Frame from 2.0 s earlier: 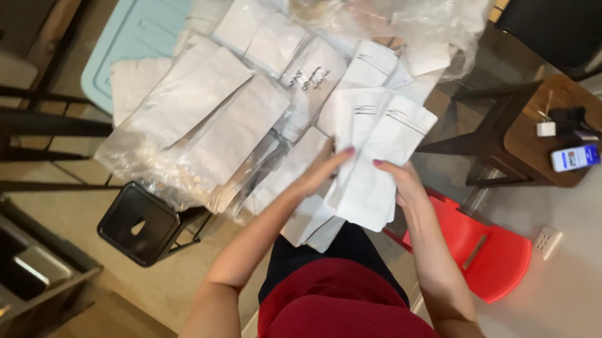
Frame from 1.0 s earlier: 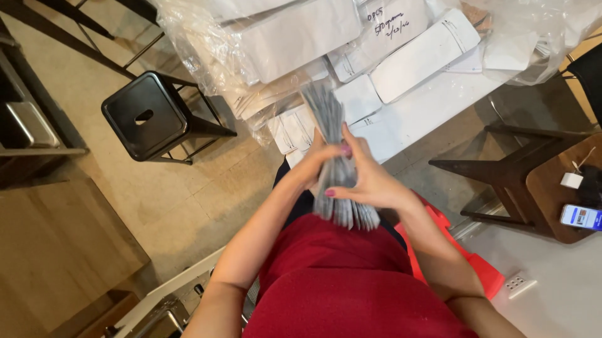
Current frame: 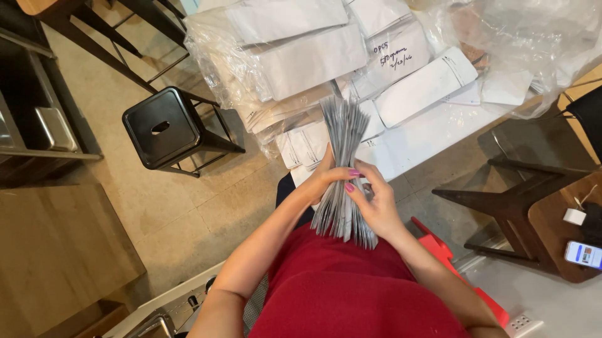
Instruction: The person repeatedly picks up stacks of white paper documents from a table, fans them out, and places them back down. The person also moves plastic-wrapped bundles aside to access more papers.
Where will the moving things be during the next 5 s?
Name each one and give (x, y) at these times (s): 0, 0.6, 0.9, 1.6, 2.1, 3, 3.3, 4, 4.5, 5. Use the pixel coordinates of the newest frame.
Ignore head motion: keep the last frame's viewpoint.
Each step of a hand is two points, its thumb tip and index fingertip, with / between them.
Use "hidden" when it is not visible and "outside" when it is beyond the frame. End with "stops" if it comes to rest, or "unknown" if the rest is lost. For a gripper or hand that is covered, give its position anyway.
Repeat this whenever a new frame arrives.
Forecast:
stack of white paper pouches: (340, 169) (337, 159) (341, 166) (333, 166) (324, 163) (319, 162) (320, 161) (316, 158) stops
stack of white paper pouches: (351, 171) (351, 160) (355, 168) (358, 168) (350, 165) (346, 163) (349, 161) (347, 156) stops
left hand: (357, 167)/(349, 136) (353, 161)/(343, 126) (355, 169)/(351, 136) (337, 176)/(338, 159) (331, 176)/(335, 159) (328, 175)/(330, 159) (334, 172)/(334, 152) (332, 163)/(331, 141) (330, 159)/(325, 135) (329, 157)/(323, 135)
right hand: (346, 185)/(349, 164) (354, 173)/(351, 163) (358, 176)/(357, 165) (377, 177)/(382, 153) (346, 188)/(347, 169) (352, 172)/(348, 158) (353, 169)/(343, 160) (345, 172)/(345, 146) (331, 175)/(332, 159) (341, 169)/(335, 163)

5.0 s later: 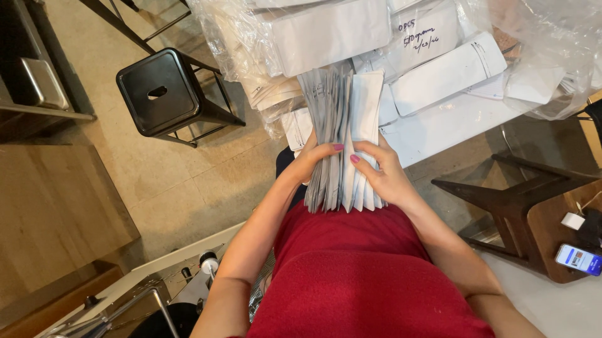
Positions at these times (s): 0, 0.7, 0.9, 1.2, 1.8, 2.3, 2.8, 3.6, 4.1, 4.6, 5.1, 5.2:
stack of white paper pouches: (326, 138) (325, 138) (325, 138) (325, 138) (324, 138) (320, 134) (323, 136) (321, 135) (316, 129) (311, 121) (324, 124) (325, 125)
stack of white paper pouches: (363, 140) (363, 141) (365, 141) (364, 141) (364, 141) (363, 140) (363, 139) (361, 137) (365, 129) (394, 124) (464, 125) (454, 122)
left hand: (341, 142)/(336, 117) (341, 141)/(335, 116) (341, 143)/(336, 116) (342, 141)/(334, 115) (337, 141)/(331, 118) (338, 138)/(329, 113) (339, 140)/(330, 108) (337, 133)/(328, 109) (340, 126)/(323, 102) (316, 117)/(334, 107) (319, 123)/(346, 110) (321, 124)/(349, 112)
right hand: (353, 157)/(347, 149) (362, 156)/(362, 142) (364, 156)/(361, 138) (352, 158)/(346, 155) (355, 157)/(344, 143) (363, 155)/(363, 121) (332, 169)/(340, 142) (334, 160)/(337, 139) (357, 144)/(404, 101) (391, 133)/(397, 128) (463, 130)/(474, 127) (453, 124)/(473, 121)

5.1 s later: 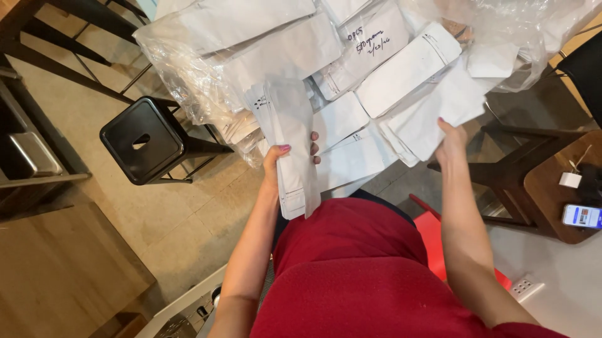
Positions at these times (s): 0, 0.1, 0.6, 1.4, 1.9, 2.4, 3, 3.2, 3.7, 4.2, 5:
stack of white paper pouches: (292, 147) (293, 147) (295, 151) (297, 154) (311, 150) (313, 152) (310, 151) (311, 151) (310, 152) (310, 152) (314, 147)
stack of white paper pouches: (435, 113) (424, 112) (423, 108) (425, 108) (415, 111) stops
left hand: (286, 148)/(311, 128) (288, 149)/(314, 129) (293, 150)/(317, 135) (297, 151)/(316, 136) (323, 144)/(311, 122) (317, 140)/(306, 120) (316, 143)/(305, 120) (318, 143)/(307, 120) (318, 144)/(305, 121) (316, 145)/(304, 123) (313, 147)/(304, 123)
right hand: (436, 117)/(447, 111) (426, 113)/(445, 106) (436, 108)/(450, 115) (449, 108)/(471, 108) (319, 156)/(322, 133) (320, 152)/(312, 138) (316, 163)/(310, 150) (321, 157)/(312, 156) (321, 152)/(313, 157) (326, 152)/(319, 145) (320, 161)/(312, 158)

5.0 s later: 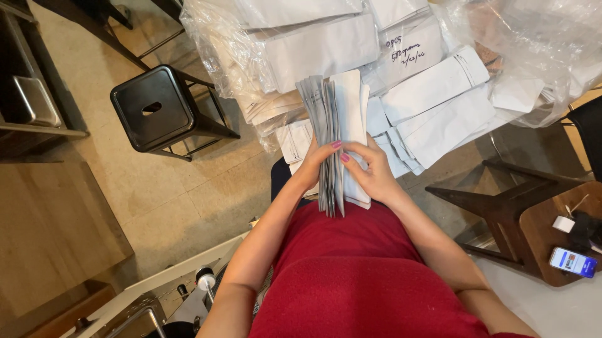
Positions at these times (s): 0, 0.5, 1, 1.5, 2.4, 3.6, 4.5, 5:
right hand: (343, 155)/(336, 151) (361, 150)/(362, 132) (333, 160)/(335, 144) (353, 148)/(343, 135) (351, 155)/(342, 137) (352, 153)/(345, 129) (332, 160)/(332, 142) (352, 150)/(343, 135)

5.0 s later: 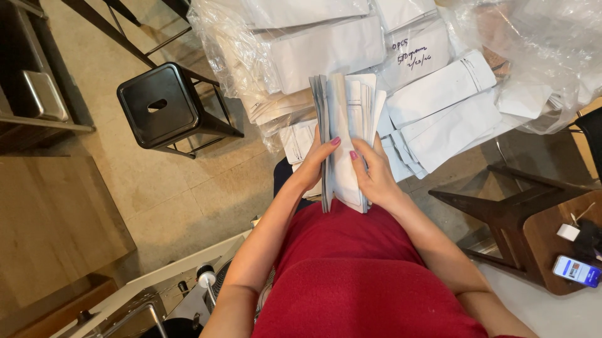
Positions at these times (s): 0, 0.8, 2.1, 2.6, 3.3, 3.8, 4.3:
stack of white paper pouches: (346, 143) (346, 141) (354, 158) (355, 166) (382, 202) (401, 181) (337, 210)
left hand: (341, 137)/(327, 111) (342, 133)/(327, 107) (346, 152)/(335, 138) (352, 161)/(349, 147) (376, 195)/(388, 192) (396, 182)/(399, 172) (332, 203)/(339, 189)
right hand: (355, 152)/(347, 137) (355, 153)/(349, 133) (343, 176)/(358, 151) (346, 177)/(357, 156) (394, 143)/(369, 130) (556, 125)/(538, 106) (535, 118)/(535, 112)

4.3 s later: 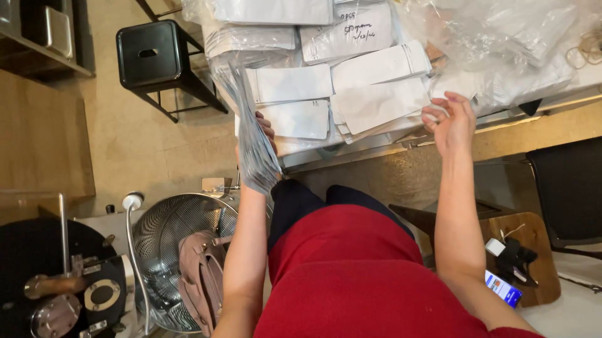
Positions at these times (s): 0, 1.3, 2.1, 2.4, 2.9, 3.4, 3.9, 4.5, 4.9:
stack of white paper pouches: (252, 133) (359, 158) (366, 167) (352, 158) (356, 155) (388, 166) (384, 176) (378, 171) (381, 148)
left hand: (249, 125)/(257, 112) (361, 160)/(367, 155) (364, 171)/(374, 169) (354, 153)/(369, 163) (374, 164)/(360, 150) (416, 184)/(394, 160) (420, 199)/(397, 165) (417, 176)/(395, 155) (425, 140)/(403, 134)
right hand: (451, 98)/(452, 93) (358, 140)/(362, 115) (367, 144)/(394, 102) (355, 132)/(393, 95) (347, 132)/(352, 111) (371, 138)/(365, 122) (367, 154)/(359, 135) (350, 154)/(342, 116) (353, 134)/(337, 105)

